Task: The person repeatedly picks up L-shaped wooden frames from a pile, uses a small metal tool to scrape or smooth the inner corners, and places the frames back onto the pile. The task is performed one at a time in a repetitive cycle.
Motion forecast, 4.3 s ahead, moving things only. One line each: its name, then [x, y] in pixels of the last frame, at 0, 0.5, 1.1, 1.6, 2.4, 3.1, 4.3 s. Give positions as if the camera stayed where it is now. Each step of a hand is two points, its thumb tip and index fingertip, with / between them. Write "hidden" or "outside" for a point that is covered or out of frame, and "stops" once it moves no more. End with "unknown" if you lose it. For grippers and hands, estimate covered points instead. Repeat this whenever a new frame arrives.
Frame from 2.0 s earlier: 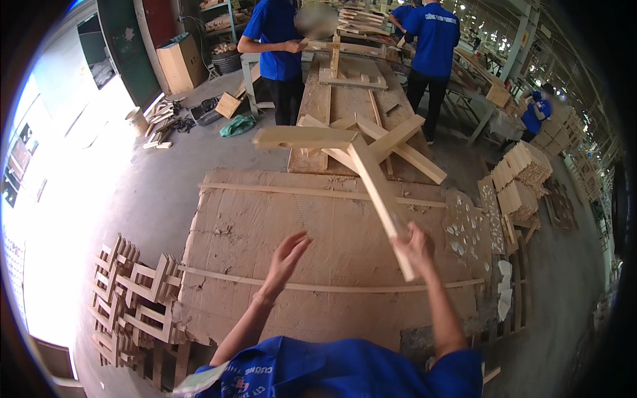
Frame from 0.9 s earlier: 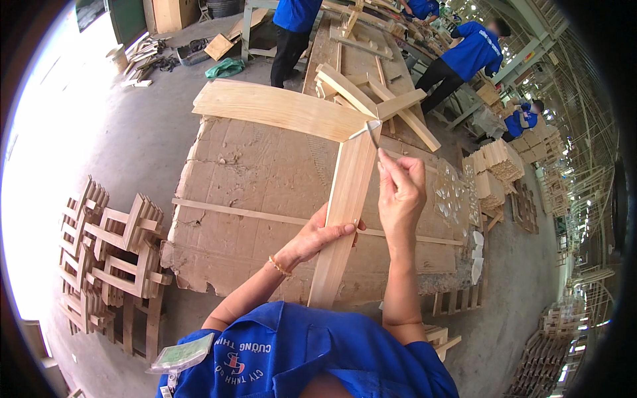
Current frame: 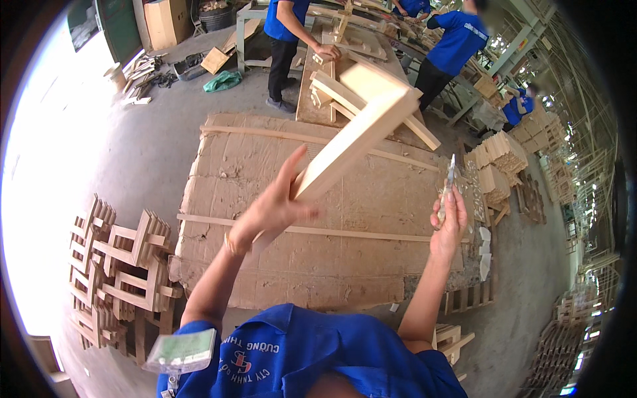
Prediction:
small metal scraper knife: [449, 183] [392, 172] [334, 158] [341, 180] [478, 364] outside outside
L-shaped wooden frame: [376, 119] [286, 175] [288, 185] [308, 197] [412, 306] outside outside
left hand: [324, 210]/[312, 160] [254, 245]/[288, 235] [259, 266]/[294, 247] [265, 273]/[300, 260] [351, 334]/[368, 335] outside outside
right hand: [452, 193]/[447, 183] [411, 188]/[407, 175] [359, 170]/[349, 157] [369, 192]/[357, 184] [461, 376]/[471, 372] outside outside

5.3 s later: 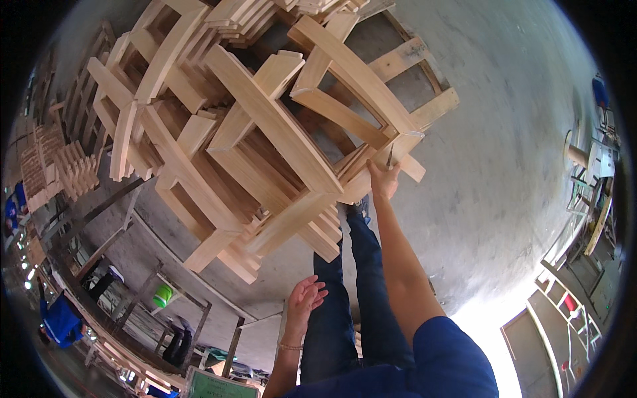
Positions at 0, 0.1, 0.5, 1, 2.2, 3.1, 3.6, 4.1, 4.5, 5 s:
small metal scraper knife: [390, 158] [390, 154] [393, 152] [397, 154] hidden [121, 368] outside outside outside outside
L-shaped wooden frame: [135, 374] [135, 374] [135, 374] [135, 374] [135, 374] [139, 379] outside outside outside outside
left hand: [315, 286]/[316, 277] [314, 286]/[316, 278] [317, 289]/[318, 280] [315, 294]/[317, 285] [185, 397]/[182, 389] [160, 388]/[157, 382] outside outside outside outside
right hand: [368, 160]/[402, 159] [368, 157]/[402, 155] [370, 153]/[399, 153] [373, 150]/[395, 157] [182, 271]/[188, 264] [121, 370]/[120, 367] outside outside outside outside

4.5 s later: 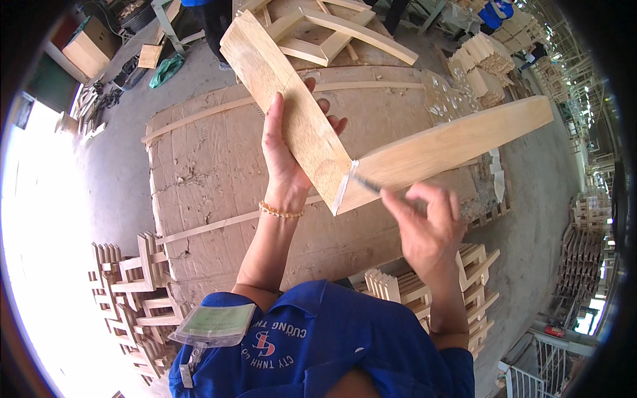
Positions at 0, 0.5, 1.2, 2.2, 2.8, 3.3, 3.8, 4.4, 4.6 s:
small metal scraper knife: [368, 185] [501, 216] [565, 241] [498, 289] [474, 380] outside outside outside [384, 391]
L-shaped wooden frame: [396, 165] [410, 191] [490, 144] [495, 269] [453, 370] outside outside outside [389, 378]
left hand: [273, 96]/[313, 85] [320, 109]/[356, 118] [421, 196]/[427, 188] [433, 275]/[434, 274] [418, 363]/[419, 358] [403, 392]/[403, 386] outside [420, 385]/[430, 380] [385, 376]/[389, 370]
right hand: [406, 211]/[390, 195] [504, 219]/[483, 175] [564, 224]/[546, 197] [500, 310]/[503, 304] [463, 394]/[472, 391] outside outside outside [384, 391]/[383, 391]

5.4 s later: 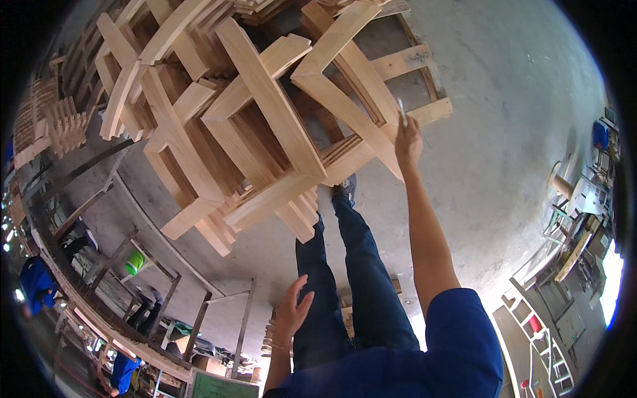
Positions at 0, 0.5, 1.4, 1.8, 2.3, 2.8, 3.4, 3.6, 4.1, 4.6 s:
small metal scraper knife: [402, 111] [286, 185] [113, 326] hidden hidden hidden [114, 382] [113, 386] [123, 385] [89, 370]
L-shaped wooden frame: [94, 319] [94, 319] [94, 319] [94, 319] [100, 322] [117, 344] [124, 371] [122, 373] [119, 371] [112, 373]
left hand: [314, 294]/[305, 278] [295, 301]/[294, 292] [199, 381]/[197, 374] [181, 385]/[179, 378] [168, 369]/[168, 364] [131, 357]/[131, 349] [129, 380]/[126, 372] [129, 382]/[125, 374] [128, 381]/[122, 369] [129, 388]/[125, 377]
right hand: [397, 123]/[400, 115] [422, 175]/[423, 169] [122, 330]/[131, 326] [95, 328]/[88, 321] [89, 309]/[82, 304] [121, 341]/[112, 332] [113, 380]/[112, 383] [112, 383]/[112, 387] [122, 381]/[122, 387] [92, 373]/[88, 369]

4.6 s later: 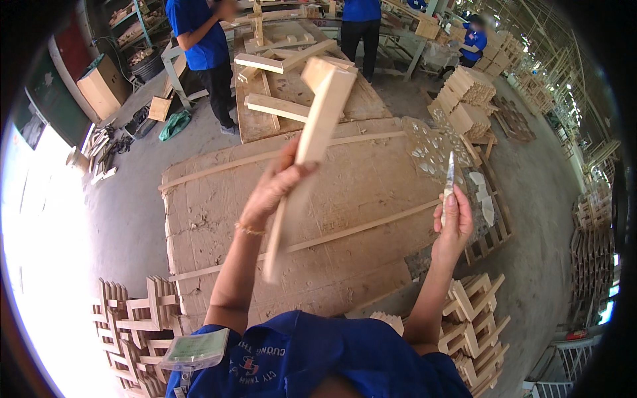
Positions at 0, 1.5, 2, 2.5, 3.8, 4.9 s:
small metal scraper knife: [449, 181] [383, 228] [445, 346] outside outside outside
L-shaped wooden frame: [326, 109] [339, 225] [447, 291] outside outside outside
left hand: [324, 183]/[308, 146] [305, 264]/[334, 258] [404, 308]/[418, 273] outside [398, 390]/[394, 383] [383, 391]/[376, 386]
right hand: [452, 199]/[451, 186] [412, 239]/[408, 231] [436, 351]/[440, 337] outside outside outside

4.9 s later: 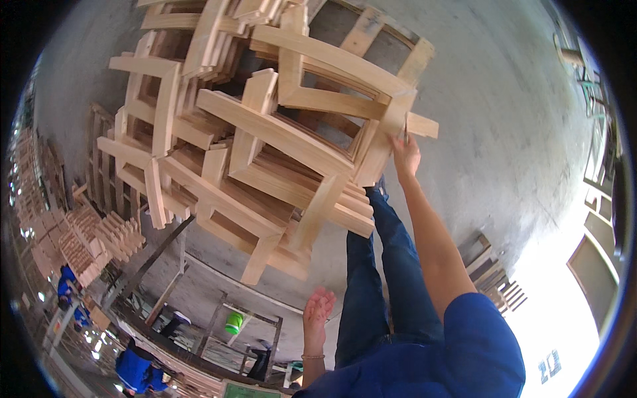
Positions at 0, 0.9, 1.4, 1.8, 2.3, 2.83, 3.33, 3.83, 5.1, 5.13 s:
small metal scraper knife: [406, 129] [385, 129] [405, 131] hidden hidden hidden [231, 381] [200, 383] outside outside
L-shaped wooden frame: [370, 77] [367, 70] [371, 64] hidden hidden hidden hidden hidden hidden hidden
L-shaped wooden frame: [213, 394] [213, 394] [213, 394] [213, 394] [213, 394] [213, 394] [213, 394] [213, 394] outside outside
left hand: [321, 298]/[323, 288] [329, 298]/[329, 289] [321, 300]/[323, 291] [324, 336]/[325, 328] [353, 354]/[349, 346] [355, 397]/[350, 389] outside outside outside outside
right hand: [387, 134]/[403, 133] [367, 136]/[390, 136] [389, 139]/[400, 134] [418, 212]/[413, 198] [319, 279]/[315, 266] [306, 316]/[307, 305] [239, 380]/[248, 377] [209, 386]/[209, 380] outside outside

